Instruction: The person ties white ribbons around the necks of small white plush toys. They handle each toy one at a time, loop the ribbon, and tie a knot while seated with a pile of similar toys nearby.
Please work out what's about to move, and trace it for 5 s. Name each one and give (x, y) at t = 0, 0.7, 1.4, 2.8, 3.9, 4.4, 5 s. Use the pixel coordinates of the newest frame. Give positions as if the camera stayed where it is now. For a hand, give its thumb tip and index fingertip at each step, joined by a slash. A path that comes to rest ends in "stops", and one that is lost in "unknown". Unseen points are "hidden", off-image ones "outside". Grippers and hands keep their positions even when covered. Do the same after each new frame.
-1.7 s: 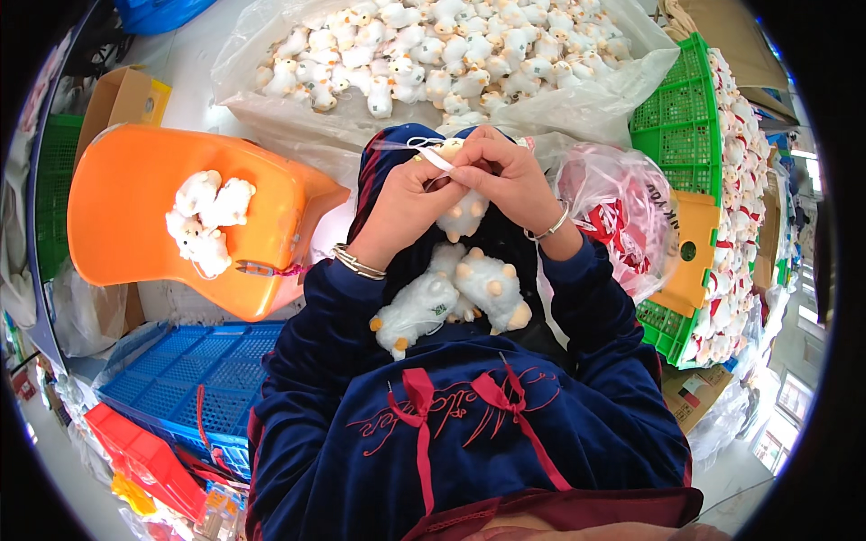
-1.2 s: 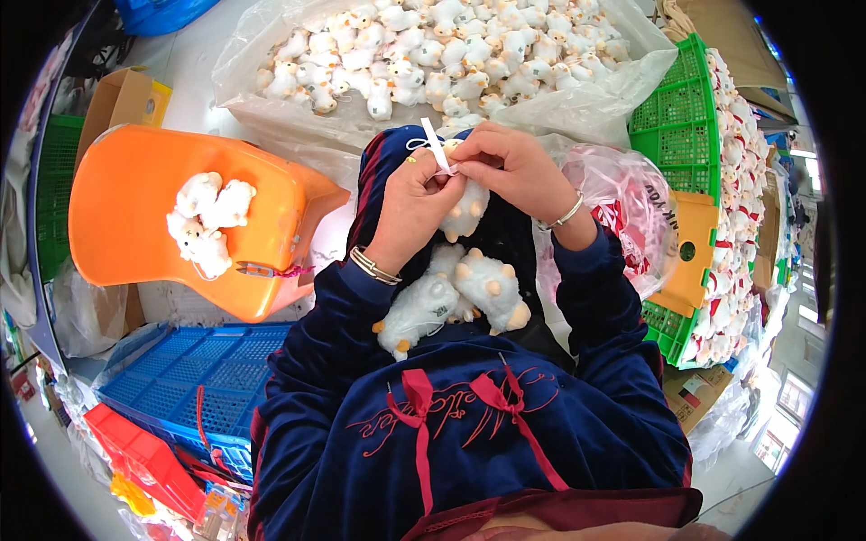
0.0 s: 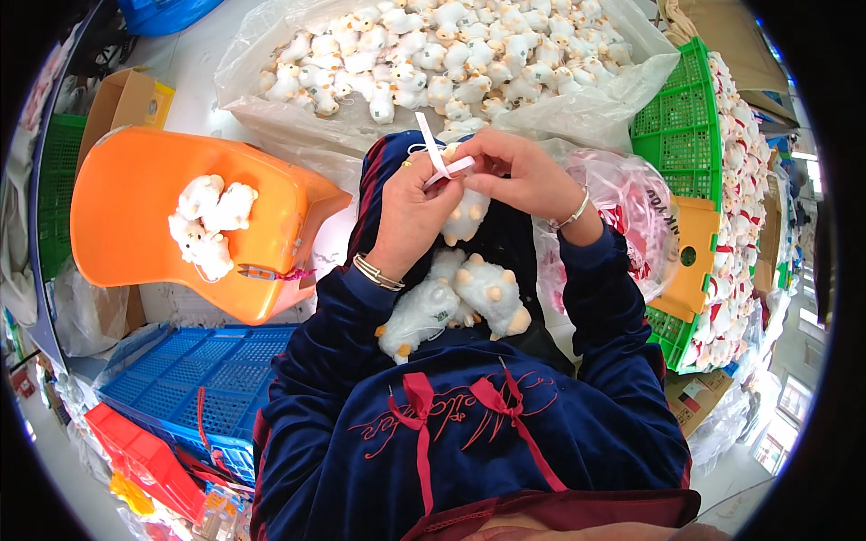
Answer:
white printed ribbon: (442, 165) (451, 164) (448, 164) (442, 179) (452, 178) (458, 176) (445, 185)
left hand: (464, 179)/(462, 162) (457, 178)/(452, 170) (455, 173)/(451, 166) (458, 180)/(457, 176) (453, 180)/(452, 175) (454, 174)/(452, 169) (458, 185)/(458, 179)
right hand: (467, 174)/(461, 164) (494, 151)/(481, 160) (466, 174)/(473, 170) (462, 171)/(470, 162) (487, 188)/(481, 197) (467, 198)/(476, 203) (463, 177)/(461, 168)

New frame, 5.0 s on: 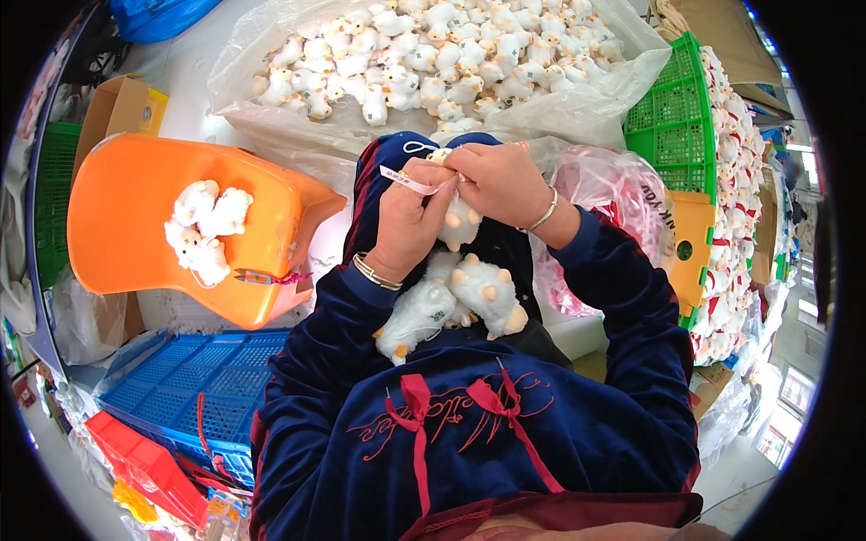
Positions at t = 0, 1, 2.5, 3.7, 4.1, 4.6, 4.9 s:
white printed ribbon: (438, 185) (456, 180) (458, 184) (467, 181) (480, 179) stops
left hand: (452, 185)/(452, 179) (441, 196)/(436, 194) (451, 192)/(444, 192) (464, 192)/(465, 183) (462, 190)/(462, 186) (462, 196)/(461, 191) (463, 195)/(461, 193)
right hand: (457, 177)/(454, 168) (476, 153)/(483, 167) (462, 188)/(462, 183) (476, 176)/(475, 180) (555, 119)/(548, 124) (491, 167)/(480, 173) (488, 176)/(482, 180)

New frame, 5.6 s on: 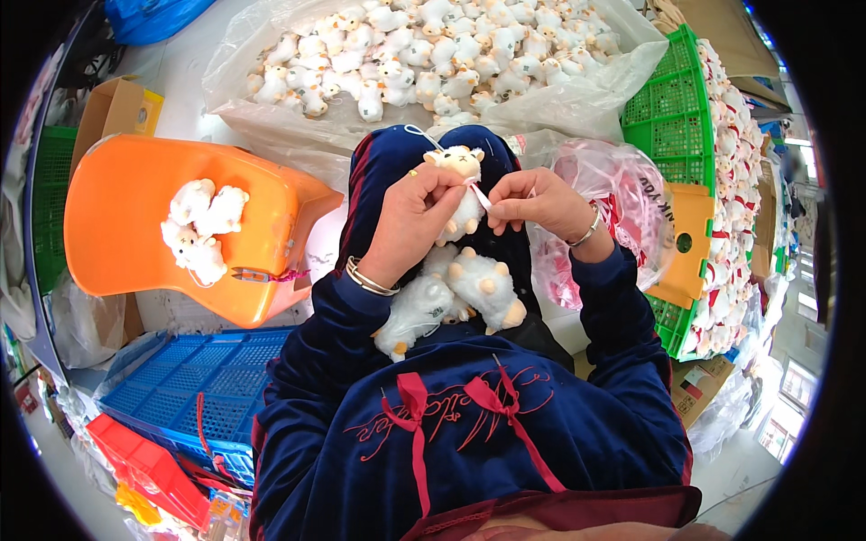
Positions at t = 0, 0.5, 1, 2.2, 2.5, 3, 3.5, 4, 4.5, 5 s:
white printed ribbon: (475, 188) (468, 181) (470, 176) (466, 173) (461, 192) (467, 185) (466, 184) (464, 188) (464, 181) (471, 183)
right hand: (492, 210)/(485, 209) (471, 189)/(471, 174) (485, 183)/(480, 177) (480, 169)/(489, 168) (473, 225)/(479, 223) (481, 191)/(480, 195) (477, 193)/(470, 185) (476, 187)/(463, 176) (472, 180)/(472, 178) (472, 165)/(477, 167)

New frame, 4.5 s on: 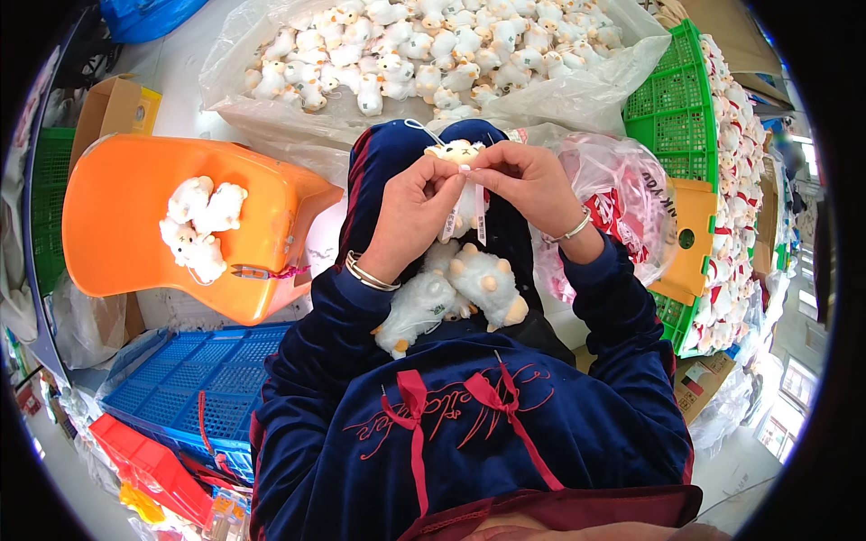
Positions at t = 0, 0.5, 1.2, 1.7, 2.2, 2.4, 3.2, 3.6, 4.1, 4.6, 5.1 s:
right hand: (473, 175)/(473, 173) (473, 159)/(478, 161) (475, 162)/(485, 171) (466, 153)/(480, 154) (471, 175)/(471, 172) (476, 181)/(475, 177) (472, 182)/(473, 172) (472, 178)/(481, 171) (475, 179)/(479, 170) (473, 181)/(477, 171) (480, 183)/(483, 171)

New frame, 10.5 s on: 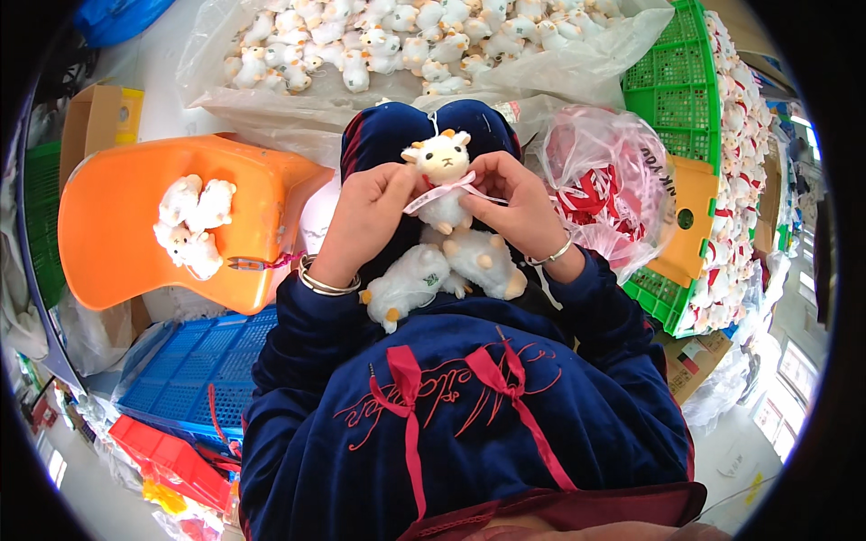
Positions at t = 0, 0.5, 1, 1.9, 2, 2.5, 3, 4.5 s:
white printed ribbon: (453, 187) (444, 200) (439, 197) (436, 192) (437, 190) (439, 184) (440, 183) (448, 190)
left hand: (419, 171)/(425, 188) (429, 206)/(417, 201) (421, 206)/(410, 203) (432, 205)/(425, 199) (432, 205)/(423, 198) (430, 198)/(426, 190) (432, 199)/(429, 189) (432, 191)/(425, 192)
right hand: (461, 200)/(466, 175) (445, 211)/(459, 190) (440, 215)/(450, 190) (450, 193)/(455, 186) (449, 193)/(454, 186) (447, 189)/(457, 180) (443, 192)/(460, 181) (467, 185)/(470, 183)

